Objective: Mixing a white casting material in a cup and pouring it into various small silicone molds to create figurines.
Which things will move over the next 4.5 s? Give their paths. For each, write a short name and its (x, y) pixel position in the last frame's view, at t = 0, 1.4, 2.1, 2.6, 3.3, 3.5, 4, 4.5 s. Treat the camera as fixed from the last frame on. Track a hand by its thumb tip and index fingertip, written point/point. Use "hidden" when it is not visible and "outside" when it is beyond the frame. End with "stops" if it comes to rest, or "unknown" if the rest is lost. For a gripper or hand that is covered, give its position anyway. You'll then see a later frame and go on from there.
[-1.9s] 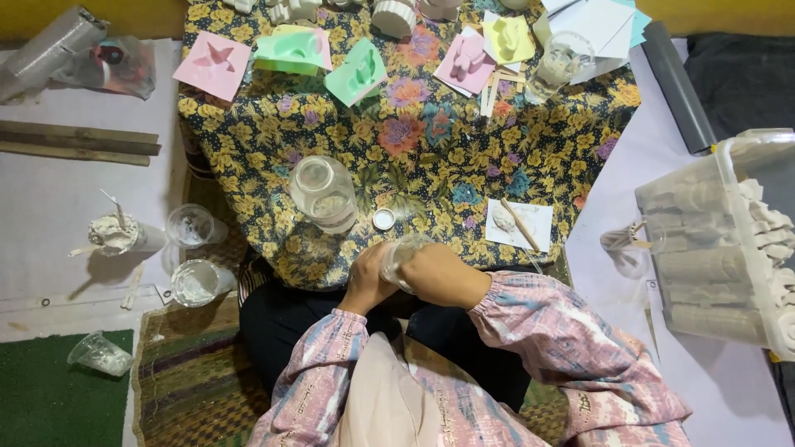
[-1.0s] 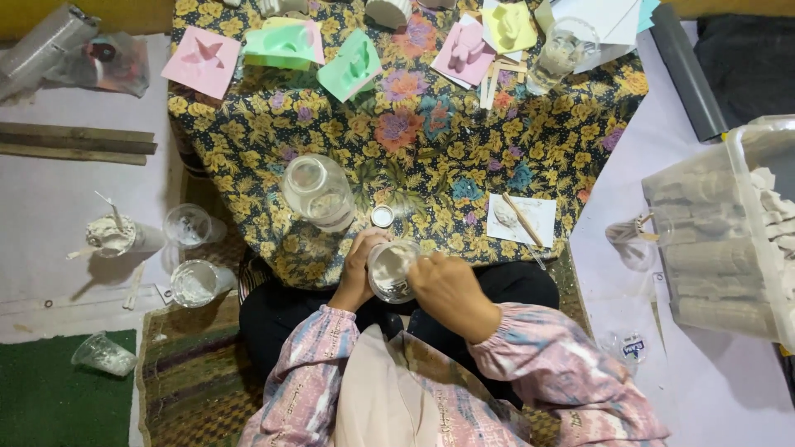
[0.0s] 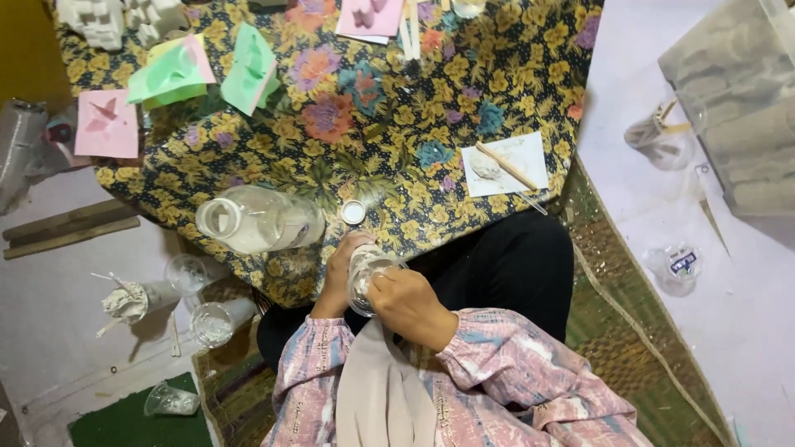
right hand: (371, 279)/(380, 297) (386, 290)/(394, 304) (372, 279)/(384, 293) (391, 279)/(402, 298) (390, 270)/(398, 284) (378, 260)/(395, 276) (385, 261)/(389, 275) (380, 258)/(383, 262)

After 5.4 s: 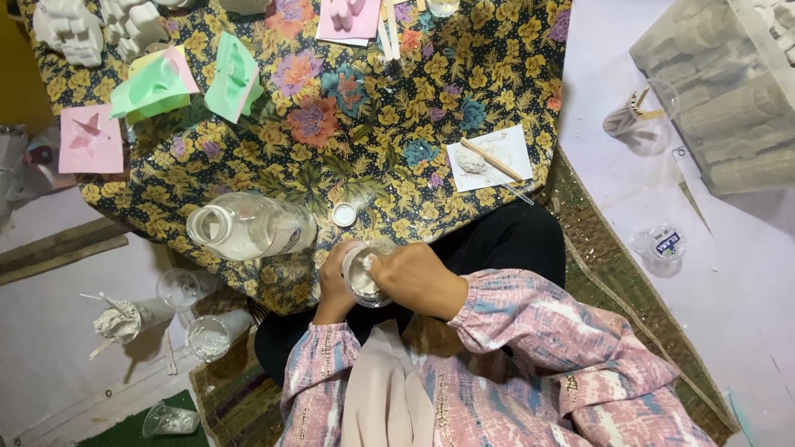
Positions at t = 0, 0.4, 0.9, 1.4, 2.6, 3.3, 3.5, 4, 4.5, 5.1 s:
clear plastic cup of white plaster mix: (365, 272) (369, 277) (351, 294) (353, 306) (374, 276) (399, 238) (400, 234) (359, 251) (347, 262) (345, 268)
plaster-coated wooden stirring stick: (369, 263) (376, 276) (360, 284) (339, 299) (362, 287) (327, 288) (314, 301) (439, 195) (392, 131) (392, 131)
left hand: (378, 263)/(363, 246) (385, 276)/(372, 252) (363, 281)/(352, 250) (350, 292)/(351, 254) (380, 269)/(371, 242) (412, 261)/(380, 228) (412, 259)/(375, 230) (380, 266)/(346, 248) (364, 275)/(329, 250) (355, 281)/(329, 253)
right hand: (381, 262)/(388, 272) (383, 274)/(395, 285) (379, 294)/(400, 312) (364, 315)/(359, 315) (392, 265)/(400, 283) (427, 225)/(441, 240) (426, 226)/(445, 240) (547, 151)/(541, 149) (559, 131)/(571, 144) (240, 82)/(259, 86)

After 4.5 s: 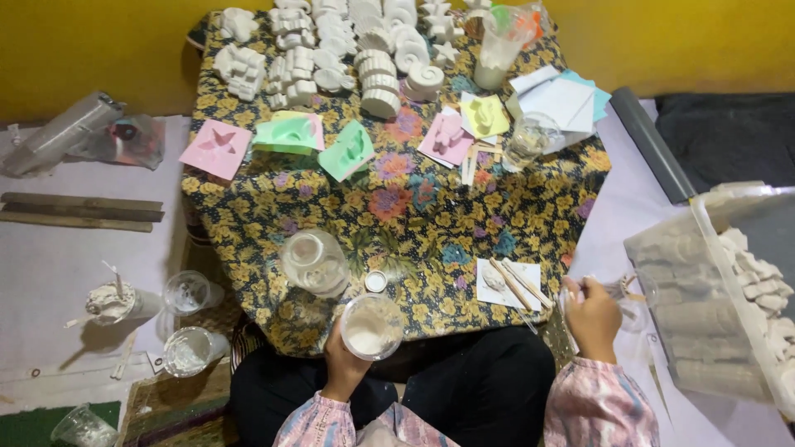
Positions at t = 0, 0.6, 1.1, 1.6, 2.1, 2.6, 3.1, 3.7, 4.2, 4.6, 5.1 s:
clear plastic cup of white plaster mix: (371, 327) (372, 330) (372, 327) (380, 330) (391, 330) (403, 330) (416, 330) (375, 323) (405, 331) (426, 346) (434, 349)
clear plastic spoon: (504, 293) (504, 293) (504, 293) (504, 293) (504, 293) (504, 293) (504, 293) (504, 293) (521, 269) (465, 332) (445, 352)
pink star silicone mold: (216, 148) (216, 148) (216, 148) (216, 148) (213, 138) (236, 119) (468, 275) (429, 283) stops
green silicone mold with pink edge: (288, 132) (288, 132) (275, 122) (303, 119) (380, 129) stops
right hand: (568, 279)/(574, 292) (361, 162)/(373, 170) (291, 122)/(298, 124) (335, 126)/(344, 123) (261, 123)/(257, 112) (259, 102)/(263, 96) (491, 281)/(492, 276) (520, 305)/(525, 301) (548, 299)/(547, 297) (507, 384)/(499, 359) (460, 384)/(449, 367)

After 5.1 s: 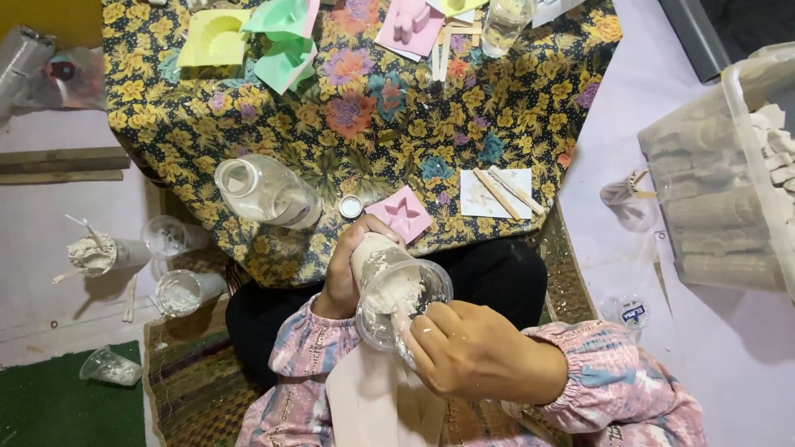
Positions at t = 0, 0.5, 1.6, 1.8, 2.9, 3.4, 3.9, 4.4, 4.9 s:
clear plastic cup of white plaster mix: (397, 291) (397, 288) (379, 262) (374, 262) (357, 260) (360, 261) (360, 260) (365, 258) (391, 279)
clear plastic spoon: (397, 302) (407, 290) (352, 229) (340, 211) (248, 138) (177, 128) (158, 129) (233, 154) (321, 231)
left hand: (361, 232)/(393, 242) (356, 230)/(388, 235) (331, 249)/(351, 243) (324, 254)/(339, 249) (311, 267)/(326, 259) (312, 265)/(327, 258) (312, 262)/(328, 257) (318, 261)/(333, 254) (344, 249)/(374, 242)
right hand: (417, 334)/(404, 317) (440, 305)/(431, 290) (440, 241)/(438, 250) (443, 228)/(442, 236) (452, 209)/(455, 211) (435, 219)/(444, 237) (439, 219)/(447, 238) (480, 203)/(481, 210) (432, 287)/(415, 270)

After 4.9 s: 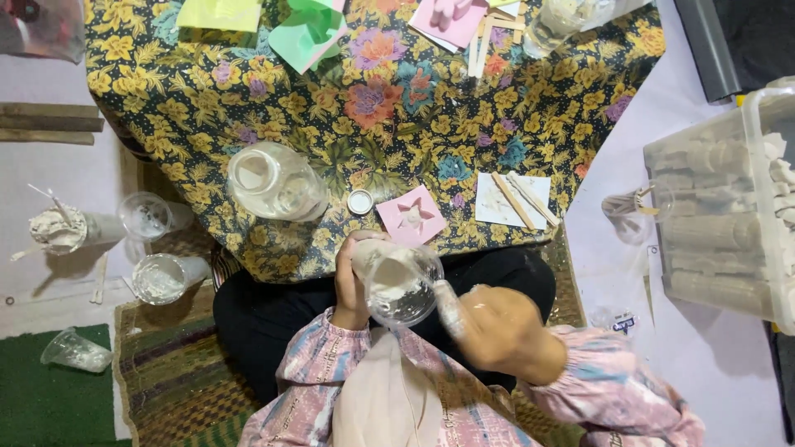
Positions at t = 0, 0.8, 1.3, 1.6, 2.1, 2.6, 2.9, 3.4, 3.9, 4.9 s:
clear plastic cup of white plaster mix: (396, 279) (399, 276) (385, 266) (367, 257) (346, 258) (344, 258) (345, 259) (344, 262) (363, 266) (313, 248)
clear plastic spoon: (417, 276) (412, 286) (414, 267) (410, 251) (449, 212) (442, 207) (433, 208) (419, 208) (422, 213) hidden
left hand: (348, 244)/(379, 239) (336, 249)/(365, 236) (326, 243)/(354, 234) (317, 250)/(337, 241) (306, 264)/(324, 252) (308, 265)/(326, 253) (308, 265)/(327, 253) (312, 269)/(334, 255) (378, 275)/(335, 264) (438, 222)/(427, 206)
right hand: (453, 299)/(439, 280) (437, 297)/(432, 290) (443, 266)/(436, 274) (459, 242)/(453, 249) (495, 203)/(494, 207) (483, 199)/(482, 199) (471, 205)/(473, 213) (453, 200)/(462, 222) (454, 203)/(469, 229) (444, 203)/(453, 220)

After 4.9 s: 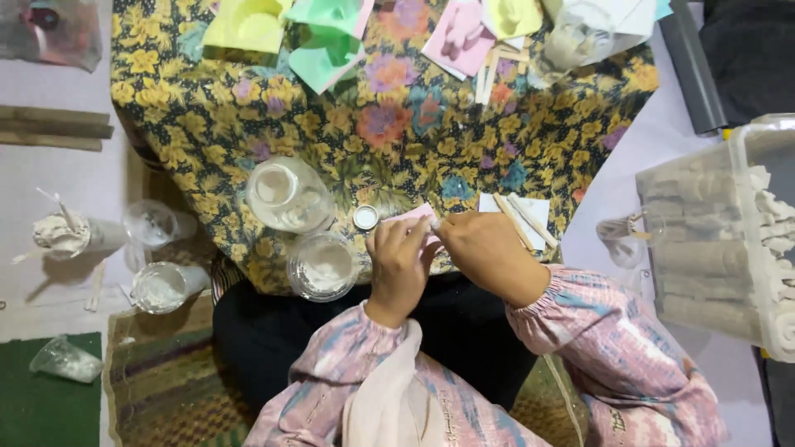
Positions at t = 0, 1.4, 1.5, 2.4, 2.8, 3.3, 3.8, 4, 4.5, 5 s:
plaster-coated wooden stirring stick: (533, 220) (448, 234) (445, 230) (440, 226) (437, 231) (439, 228) (441, 232) (450, 230) (448, 243) (438, 230)
clear plastic spoon: hidden hidden hidden hidden hidden hidden (416, 227) (418, 233) (426, 254) (427, 254)
left hand: (444, 239)/(434, 223) (422, 216)/(419, 216) (425, 217)/(420, 217) (422, 212)/(416, 211) (423, 212)/(416, 211) (423, 211)/(414, 211) (417, 215)/(413, 214) (418, 230)/(418, 228) (431, 275)/(440, 273) (432, 277)/(442, 271)
right hand: (451, 221)/(459, 237) (479, 242)/(474, 236) (472, 238)/(469, 231) (465, 240)/(461, 231) (459, 242)/(458, 236) (463, 239)/(460, 231) (477, 237)/(471, 235) (482, 237)/(478, 239) (472, 254)/(472, 251) (468, 244)/(465, 245)

